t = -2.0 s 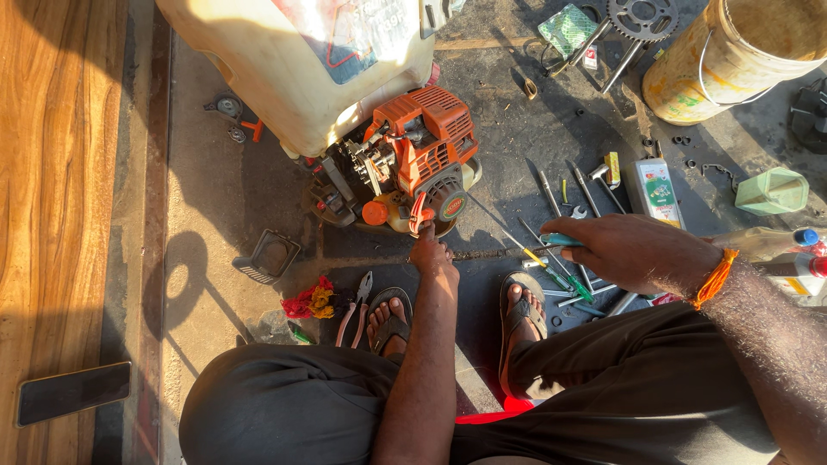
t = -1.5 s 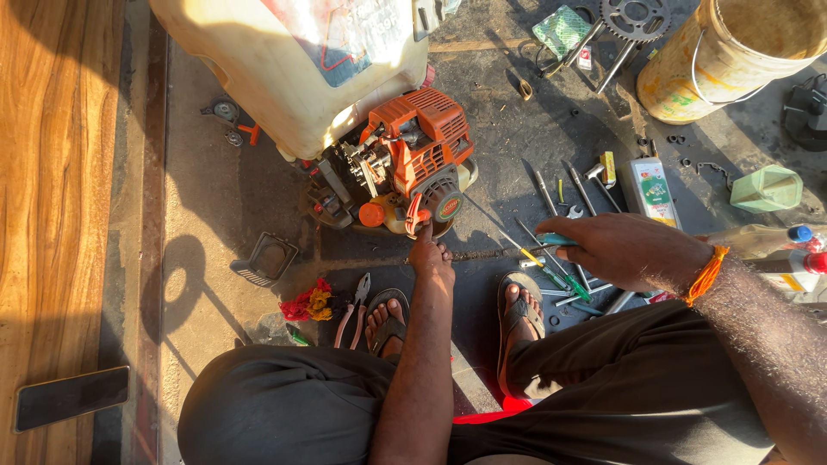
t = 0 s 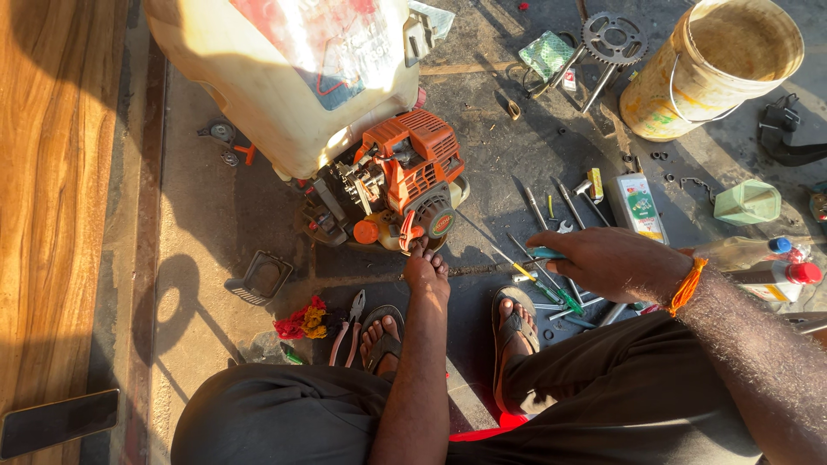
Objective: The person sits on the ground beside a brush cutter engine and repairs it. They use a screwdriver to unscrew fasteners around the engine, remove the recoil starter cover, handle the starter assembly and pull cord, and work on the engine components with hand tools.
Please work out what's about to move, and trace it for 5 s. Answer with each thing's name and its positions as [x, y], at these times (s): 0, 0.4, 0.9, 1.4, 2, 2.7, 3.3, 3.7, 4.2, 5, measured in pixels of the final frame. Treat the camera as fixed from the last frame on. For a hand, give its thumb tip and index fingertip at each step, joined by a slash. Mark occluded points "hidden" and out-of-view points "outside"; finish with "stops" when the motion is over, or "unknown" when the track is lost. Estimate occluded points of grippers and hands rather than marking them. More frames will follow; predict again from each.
right hand: [546, 269]/[529, 243] [545, 268]/[529, 241] [546, 270]/[532, 243] [548, 278]/[533, 249] [552, 278]/[538, 252] [557, 274]/[539, 247] [555, 276]/[538, 248] [549, 273]/[534, 245] [552, 282]/[537, 251] [552, 285]/[540, 258]

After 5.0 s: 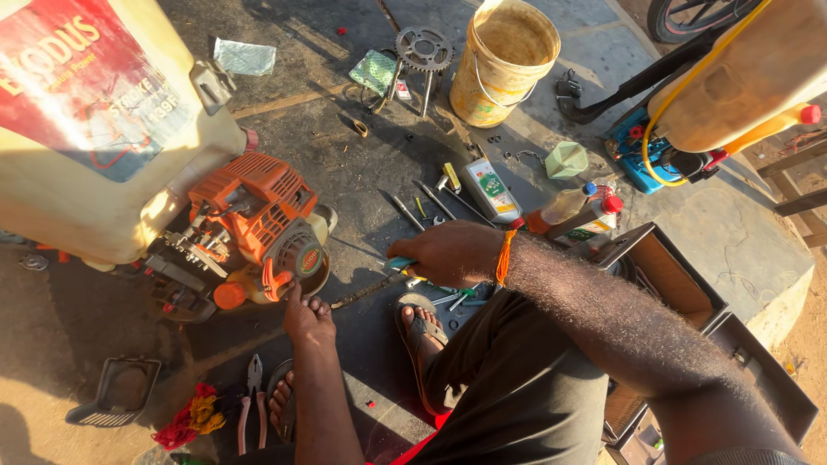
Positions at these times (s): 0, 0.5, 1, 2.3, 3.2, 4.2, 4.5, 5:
left hand: [287, 275]/[294, 274] [286, 277]/[303, 275] [293, 271]/[308, 262] [293, 267]/[301, 267] [286, 266]/[304, 262] [289, 264]/[304, 258] [292, 266]/[302, 262] [291, 269]/[305, 267]
right hand: [407, 278]/[392, 257] [411, 276]/[396, 256] [420, 269]/[404, 247] [402, 270]/[388, 250] [400, 259]/[381, 240] [407, 264]/[390, 242] stops

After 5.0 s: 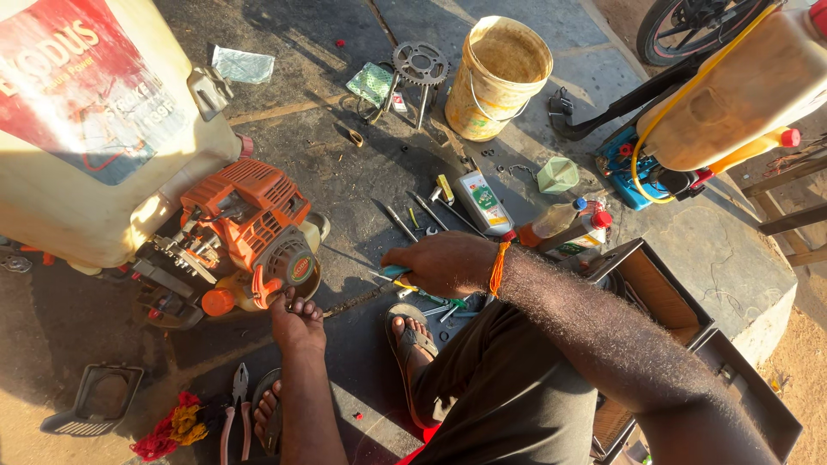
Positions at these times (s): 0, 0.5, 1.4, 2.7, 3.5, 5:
teal T-handle screwdriver: [385, 270] [389, 267] [384, 266] [386, 268] [380, 263] [303, 272]
left hand: [273, 284]/[288, 283] [274, 281]/[285, 280] [269, 286]/[287, 281] [276, 284]/[288, 288] [278, 292]/[287, 285] [240, 272]/[260, 265]
right hand: [401, 285]/[385, 263] [399, 284]/[383, 260] [394, 280]/[377, 258] [394, 282]/[377, 258] [383, 281]/[383, 262] [303, 276]/[301, 273]

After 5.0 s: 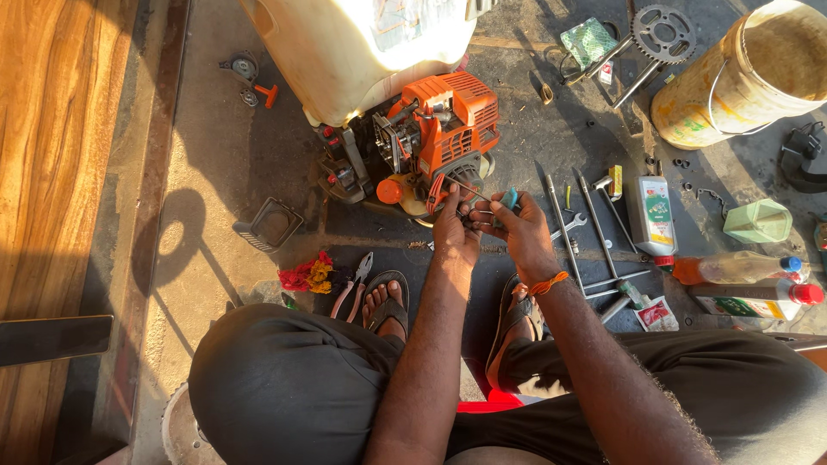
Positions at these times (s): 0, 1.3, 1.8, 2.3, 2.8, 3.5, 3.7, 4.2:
teal T-handle screwdriver: [499, 199] [485, 221] [487, 217] [483, 219] [481, 223] [492, 217] [486, 225] [482, 226]
right hand: [498, 202]/[495, 199] [482, 234]/[488, 205] [494, 211]/[508, 207] [491, 228]/[496, 215] [486, 217]/[490, 239] [480, 235]/[496, 224] [499, 236]/[501, 213] [501, 230]/[491, 215]

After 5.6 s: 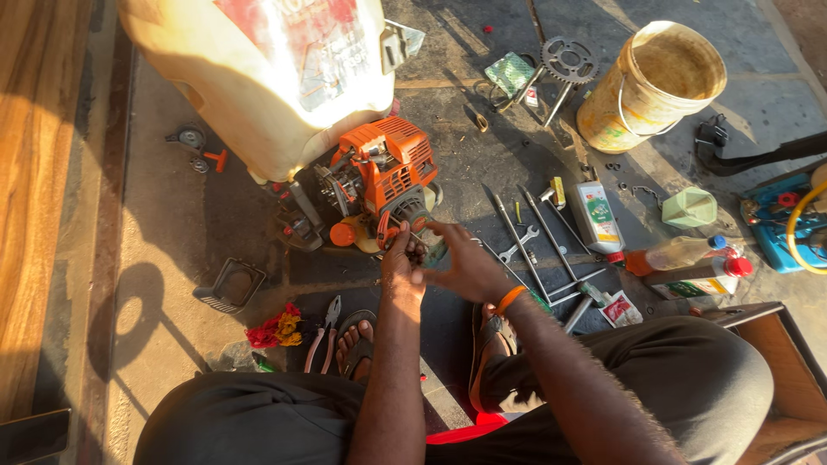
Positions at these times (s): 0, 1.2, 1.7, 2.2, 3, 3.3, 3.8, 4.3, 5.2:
teal T-handle screwdriver: [434, 251] [441, 234] [440, 226] [438, 221] [444, 219] [442, 224] [440, 225] [452, 228] [459, 233]
left hand: [400, 213]/[407, 230] [408, 205]/[423, 205] [413, 204]/[419, 215] [408, 205]/[415, 209] [410, 207]/[418, 212] [410, 205]/[415, 216] [410, 205]/[418, 213] [401, 200]/[413, 210] [422, 183]/[430, 200]
right hand: [419, 274]/[430, 227] [414, 218]/[413, 235] [416, 218]/[415, 219] [413, 204]/[410, 217] [418, 206]/[418, 215] [416, 203]/[421, 216] [418, 208]/[420, 217] [429, 211]/[428, 219] [433, 225]/[438, 226]

